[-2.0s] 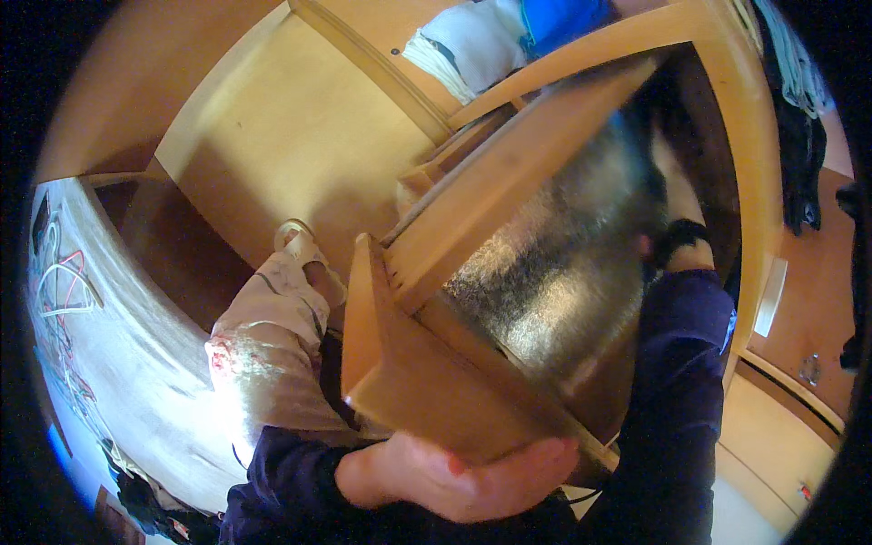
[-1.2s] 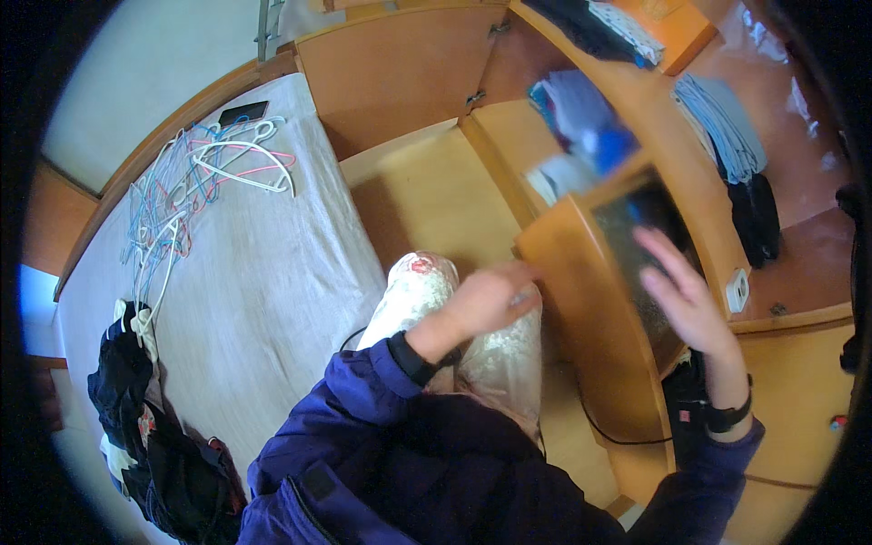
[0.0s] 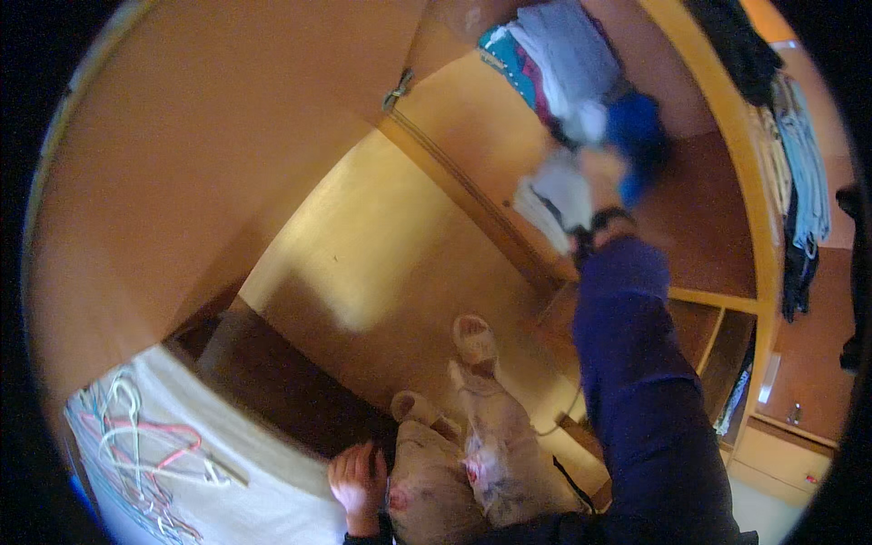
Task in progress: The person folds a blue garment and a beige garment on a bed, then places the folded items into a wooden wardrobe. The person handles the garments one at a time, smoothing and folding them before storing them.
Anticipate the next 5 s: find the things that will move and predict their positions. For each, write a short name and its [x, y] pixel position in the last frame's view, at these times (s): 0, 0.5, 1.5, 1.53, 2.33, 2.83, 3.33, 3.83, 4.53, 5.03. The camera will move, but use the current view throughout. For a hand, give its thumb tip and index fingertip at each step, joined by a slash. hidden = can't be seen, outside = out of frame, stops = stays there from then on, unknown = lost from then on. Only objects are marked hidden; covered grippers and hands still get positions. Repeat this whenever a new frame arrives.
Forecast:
blue cloth with green trim: [636, 136] [639, 144] outside outside outside outside outside outside outside outside
left hand: [377, 455]/[369, 448] [361, 464]/[361, 464] outside outside outside outside outside outside outside outside
right hand: [582, 150]/[604, 144] [634, 173]/[634, 183] outside outside [576, 541]/[557, 539] [652, 412]/[636, 402] [573, 540]/[561, 519] outside outside/[549, 533] outside/[483, 527]

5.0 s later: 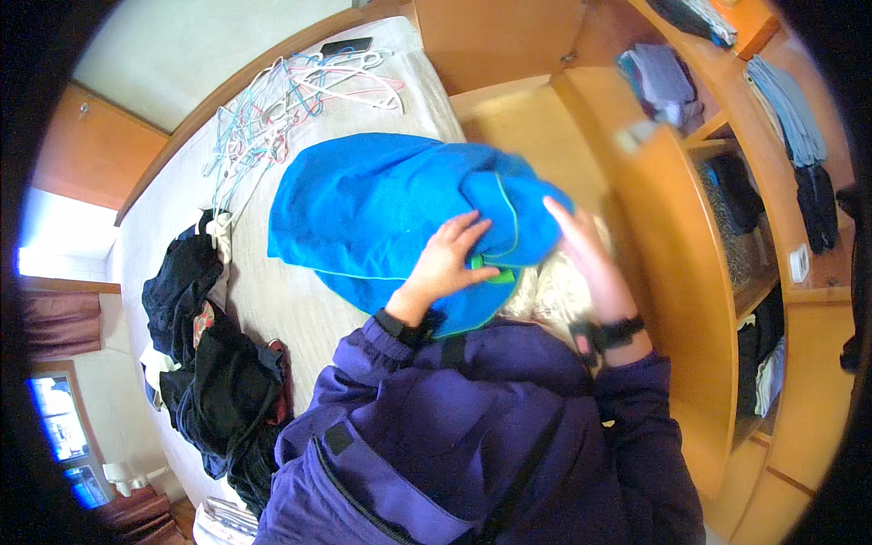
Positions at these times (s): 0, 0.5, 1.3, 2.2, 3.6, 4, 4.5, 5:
blue cloth with green trim: [409, 225] [422, 220] [420, 221] [391, 227] [391, 223] [391, 231] [436, 193] [431, 233]
left hand: [490, 267]/[488, 223] [403, 200]/[409, 200] [390, 217]/[384, 188] [429, 200]/[454, 204] [220, 208]/[228, 197] [267, 239]/[275, 242] [239, 310]/[248, 312] [203, 295]/[202, 284]
right hand: [545, 199]/[539, 197] [553, 218]/[548, 224] [554, 204]/[557, 198] [476, 191]/[476, 181] [529, 187]/[540, 178] [509, 234]/[508, 208] [765, 113]/[767, 108] [714, 71]/[707, 66]

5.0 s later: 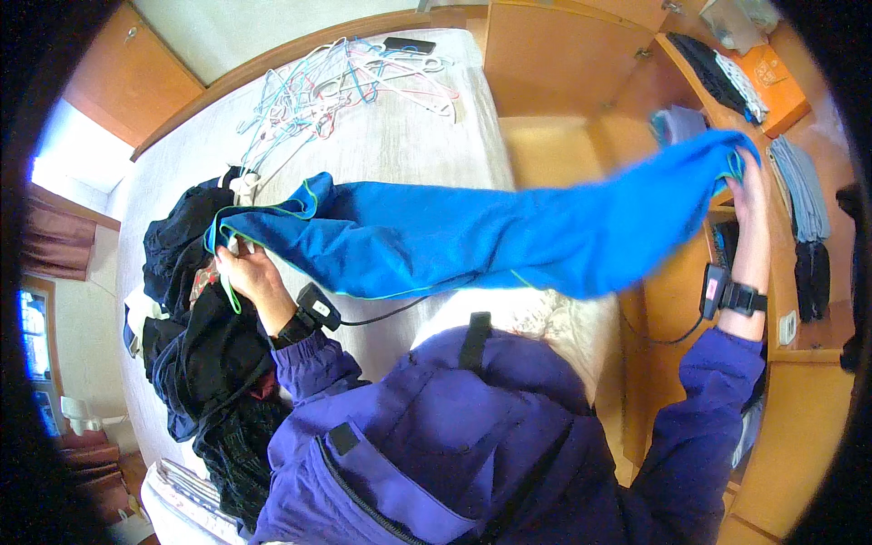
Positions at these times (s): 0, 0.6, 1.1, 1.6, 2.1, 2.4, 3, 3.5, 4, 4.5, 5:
blue cloth with green trim: [484, 234] [347, 215] [353, 224] [362, 209] [392, 230] [385, 256] [361, 254] [381, 254] [442, 211] [375, 252] [379, 259]
left hand: [218, 247]/[219, 235] [232, 296]/[212, 311] [411, 253]/[390, 217] [391, 213]/[392, 194] [457, 289]/[461, 283] [482, 282]/[481, 233] [420, 222]/[422, 208] [502, 262]/[494, 228] [286, 193]/[301, 185] [479, 231]/[472, 215] [459, 222]/[466, 246]
right hand: [742, 145]/[737, 140] [530, 130]/[534, 116] [470, 228]/[467, 229] [469, 224]/[465, 229] [490, 180]/[476, 184] [539, 159]/[538, 156] [451, 265]/[455, 234] [504, 196]/[498, 217] [628, 171]/[607, 167] [503, 213]/[502, 190] [507, 195]/[500, 215]

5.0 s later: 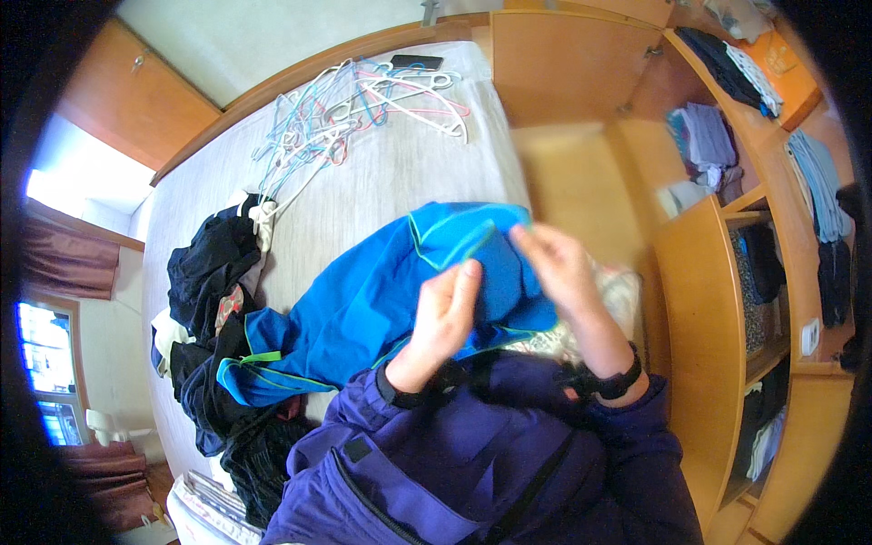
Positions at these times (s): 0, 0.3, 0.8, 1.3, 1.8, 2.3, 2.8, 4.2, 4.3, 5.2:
blue cloth with green trim: [388, 300] [418, 283] [379, 297] [418, 297] [508, 259] [515, 293] [542, 290] [457, 262] [457, 259] [434, 276]
left hand: [465, 262]/[474, 283] [381, 245]/[402, 244] [461, 260]/[476, 264] [586, 363]/[600, 334] [461, 318]/[456, 290] [480, 363]/[493, 343] [472, 356]/[476, 349] [594, 237]/[589, 210] [607, 253]/[595, 213] [637, 260]/[640, 247]
right hand: [514, 229]/[508, 248] [551, 205]/[543, 217] [475, 297]/[466, 265] [559, 283]/[567, 250] [766, 175]/[756, 154] [782, 192]/[775, 176] [782, 211]/[775, 194] [674, 158]/[667, 147] [677, 157]/[671, 144] [661, 267]/[706, 213]

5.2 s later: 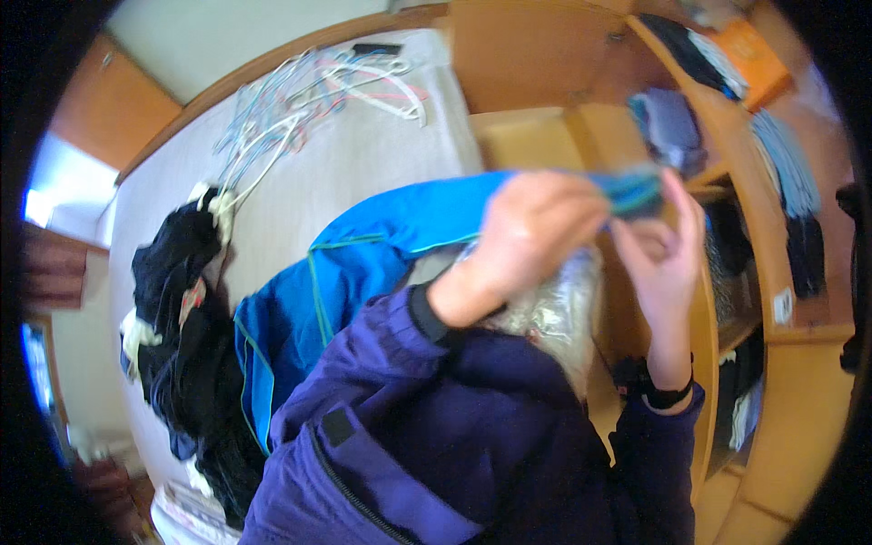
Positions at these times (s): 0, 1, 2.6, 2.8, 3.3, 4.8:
blue cloth with green trim: [388, 245] [414, 224] [479, 224] [471, 245] [484, 241] [480, 245]
left hand: [594, 219]/[597, 205] [386, 247]/[382, 239] [335, 256]/[335, 261] [398, 292]/[400, 282] [476, 288]/[482, 273] [427, 279]/[427, 269]
right hand: [621, 229]/[664, 173] [773, 151]/[767, 134] [759, 137]/[753, 132] [788, 141]/[782, 127] [791, 146]/[786, 136] [795, 165]/[791, 157]

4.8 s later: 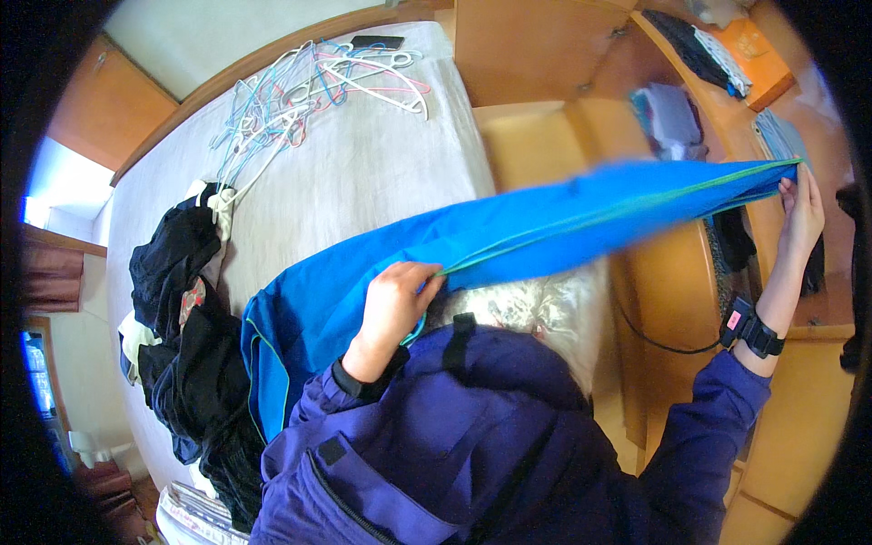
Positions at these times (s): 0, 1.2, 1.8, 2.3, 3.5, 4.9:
blue cloth with green trim: [490, 243] [467, 238] [468, 218] [453, 215] [417, 302] [656, 50]
left hand: [436, 277]/[436, 267] [378, 276]/[385, 264] [331, 236]/[331, 234] [275, 246]/[281, 237] [357, 432]/[369, 440] unknown
right hand: [799, 168]/[796, 159] [786, 178]/[782, 171] [798, 179]/[794, 168] [806, 237]/[795, 219] [435, 202]/[429, 210] unknown

